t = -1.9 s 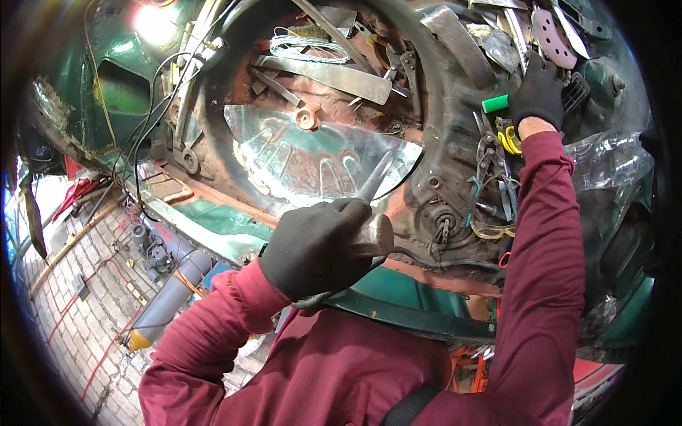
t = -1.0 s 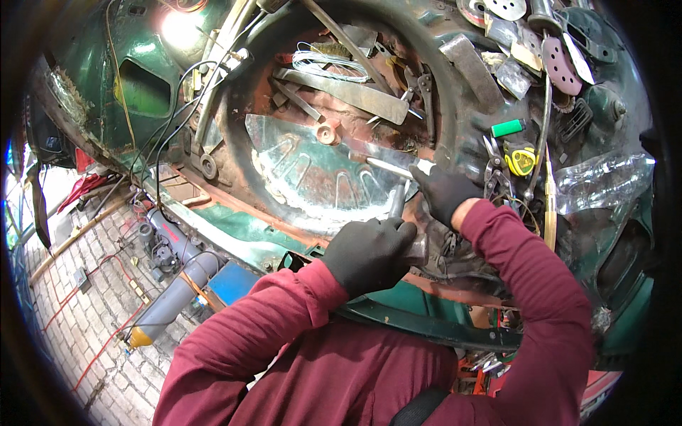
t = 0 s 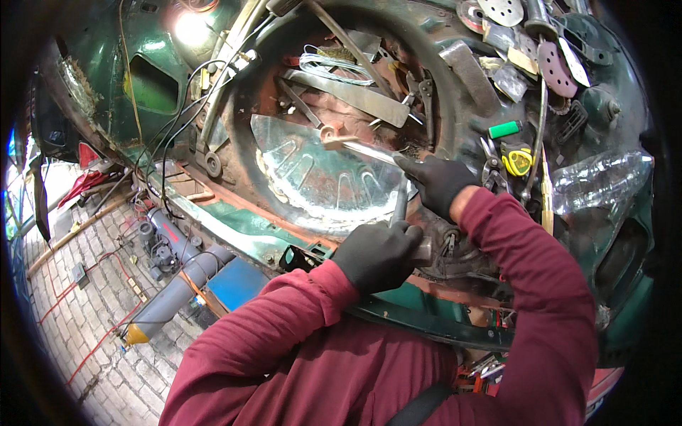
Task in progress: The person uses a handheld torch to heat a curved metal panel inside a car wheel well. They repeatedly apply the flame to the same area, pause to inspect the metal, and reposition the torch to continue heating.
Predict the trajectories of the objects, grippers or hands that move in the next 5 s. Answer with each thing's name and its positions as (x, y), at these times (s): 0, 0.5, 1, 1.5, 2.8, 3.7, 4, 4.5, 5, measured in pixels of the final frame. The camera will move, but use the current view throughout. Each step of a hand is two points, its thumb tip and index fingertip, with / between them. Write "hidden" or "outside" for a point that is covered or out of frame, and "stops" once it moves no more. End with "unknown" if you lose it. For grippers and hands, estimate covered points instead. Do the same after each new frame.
heavy steel-handled club hammer: (400, 213) (402, 211) (401, 210) (402, 205) (406, 206) (388, 216) (359, 205) (347, 193) (348, 189)
pick hammer with rebar handle: (373, 152) (345, 163) (388, 161) (379, 152) (394, 151) (487, 260) (487, 258) (482, 257) (486, 252)
left hand: (414, 258)/(407, 241) (417, 254)/(409, 233) (415, 258)/(410, 240) (413, 257)/(416, 238) (424, 256)/(418, 236) (398, 265)/(390, 248) (361, 251)/(355, 234) (353, 231)/(354, 224) (355, 203)/(337, 187)
right hand: (418, 181)/(399, 161) (408, 183)/(380, 159) (417, 171)/(407, 161) (408, 163)/(397, 154) (426, 172)/(431, 163) (493, 304)/(508, 290) stops

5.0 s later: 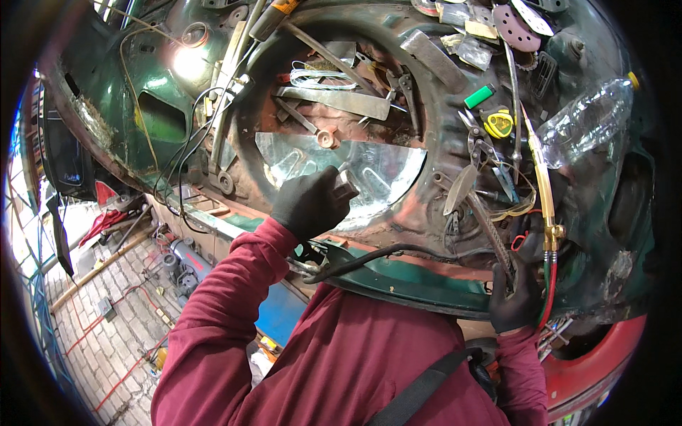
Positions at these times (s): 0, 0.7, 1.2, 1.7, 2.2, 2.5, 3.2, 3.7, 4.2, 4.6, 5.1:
heavy steel-handled club hammer: (342, 183) (309, 175) (306, 186) (310, 193) (314, 189) (313, 192) (304, 186) (312, 186) (306, 181) (292, 182) (304, 179)
pick hammer with rebar handle: (486, 222) (497, 220) (499, 219) (498, 220) (495, 221) (494, 219) (496, 221) (494, 223) (493, 222) (490, 224) (423, 207)
left hand: (350, 194)/(332, 183) (302, 187)/(291, 173) (302, 214)/(288, 198) (300, 214)/(287, 197) (302, 218)/(290, 201) (304, 222)/(291, 206) (291, 217)/(283, 199) (300, 220)/(294, 200) (294, 201)/(285, 184) (278, 200)/(268, 184) (295, 209)/(286, 192)
right hand: (501, 269)/(513, 253) (510, 265)/(524, 250) (512, 265)/(526, 251) (510, 265)/(526, 250) (510, 266)/(525, 251) (510, 269)/(525, 252) (512, 271)/(525, 253) (511, 274)/(523, 256) (510, 271)/(523, 255) (507, 273)/(519, 255) (465, 244)/(470, 219)

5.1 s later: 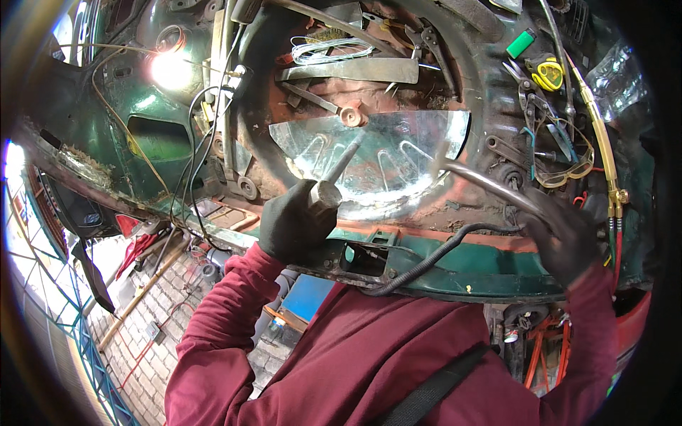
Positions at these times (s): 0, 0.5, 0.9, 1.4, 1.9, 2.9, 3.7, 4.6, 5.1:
heavy steel-handled club hammer: (338, 169) (335, 172) (338, 164) (337, 169) (332, 176) (374, 163) (359, 92) (372, 96) (372, 96)
pick hammer with rebar handle: (490, 184) (368, 193) (362, 199) (368, 179) (372, 179) (555, 134) (556, 159) stops
left hand: (334, 207)/(320, 188) (332, 207)/(315, 189) (332, 202)/(314, 181) (330, 200)/(312, 181) (333, 196)/(315, 178) (374, 192)/(367, 179) (368, 124)/(344, 103) (334, 29)/outside (102, 383)/(87, 374)
right hand: (535, 220)/(538, 191) (409, 196)/(385, 188) (397, 195)/(370, 194) (398, 177)/(380, 178) (408, 180)/(388, 178) (577, 182)/(581, 170) (597, 238)/(615, 222) (594, 239)/(613, 221) (526, 334)/(527, 327)

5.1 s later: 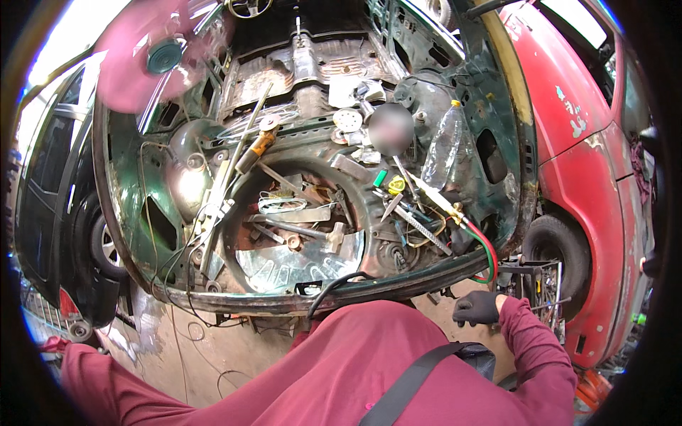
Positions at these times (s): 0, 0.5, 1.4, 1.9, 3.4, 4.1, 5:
brass gas welding torch: (436, 197) (436, 197) (436, 197) (436, 197) (455, 188) (406, 215) (341, 283)
green lighter: (380, 178) (380, 178) (380, 178) (380, 178) (387, 175) (340, 229) (266, 253)
left hand: (49, 296)/(38, 276) (54, 318)/(43, 303) (269, 416)/(294, 422) (259, 359)/(275, 355) (383, 183)/(382, 182) (353, 238)/(350, 231) (255, 246)/(273, 241)
right hand: (454, 318)/(457, 322) (461, 351)/(457, 354) (440, 321)/(439, 313) (447, 250)/(449, 228) (499, 218)/(490, 201) (456, 282)/(457, 264) (394, 339)/(398, 313)

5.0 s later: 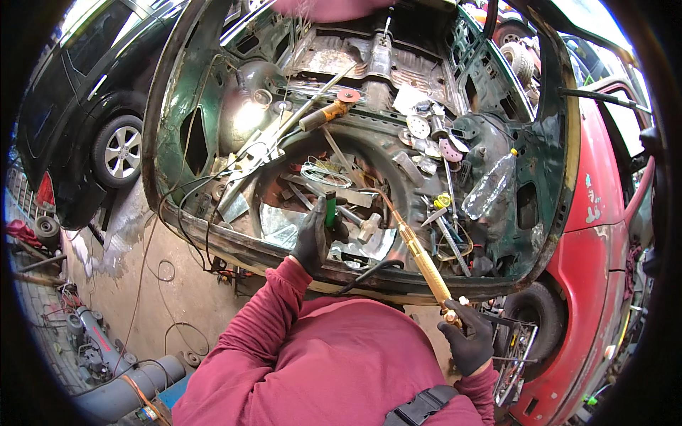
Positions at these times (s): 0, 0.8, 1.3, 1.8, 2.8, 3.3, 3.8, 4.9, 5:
brass gas welding torch: (420, 258) (390, 252) (390, 246) (389, 246) (343, 253) (330, 263) (388, 251) (445, 188) (443, 187)
green lighter: (330, 211) (311, 206) (307, 208) (302, 204) (294, 250) (304, 261) (374, 249) (474, 247) (474, 245)
left hand: (319, 200)/(337, 202) (293, 187)/(312, 194) (300, 193)/(313, 206) (296, 188)/(302, 200) (303, 250)/(312, 244) (322, 260)/(326, 254) (392, 248)/(392, 243) (478, 243)/(472, 203) (479, 239)/(472, 200)
right hand: (440, 327)/(449, 302) (428, 317)/(429, 295) (426, 309)/(426, 286) (426, 306)/(424, 283) (395, 299)/(386, 269) (386, 305)/(371, 271) (437, 282)/(434, 268) (493, 199)/(485, 209) (492, 195)/(485, 207)

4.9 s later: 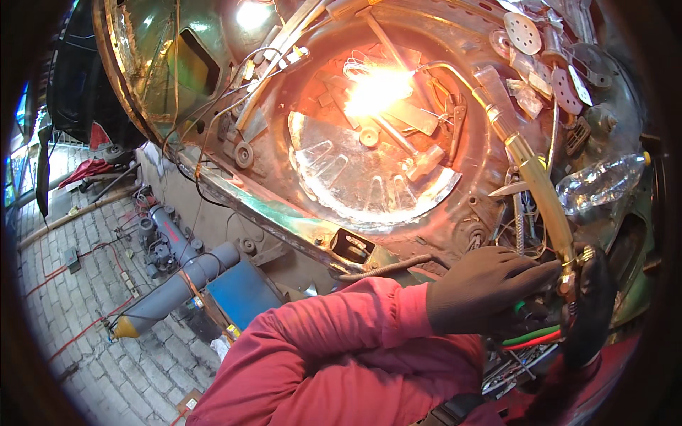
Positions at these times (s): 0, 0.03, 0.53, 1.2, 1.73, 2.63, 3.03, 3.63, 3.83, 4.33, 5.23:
brass gas welding torch: (536, 179) (535, 175) (525, 131) (501, 137) (498, 142) (498, 145) (495, 144) (497, 144) (498, 146) (498, 146) (496, 157)
green lighter: (520, 307) (523, 302) (558, 253) (536, 242) (533, 247) (533, 249) (532, 247) (531, 246) (532, 247) (532, 250) (513, 233)
left hand: (519, 321)/(557, 259) (525, 318)/(559, 253) (564, 254)/(580, 193) (545, 239)/(553, 184) (546, 242)/(554, 192) (534, 249)/(551, 196) (541, 244)/(552, 195) (541, 243)/(553, 192) (536, 248)/(553, 193) (522, 259)/(551, 199) (528, 234)/(533, 191)
right hand: (590, 266)/(574, 258) (594, 258)/(576, 252) (607, 206)/(589, 203) (584, 182)/(566, 197) (580, 197)/(566, 206) (581, 190)/(559, 204) (579, 191)/(558, 204) (579, 195)/(558, 204) (580, 197)/(559, 205) (579, 196)/(559, 207) (576, 201)/(560, 222)

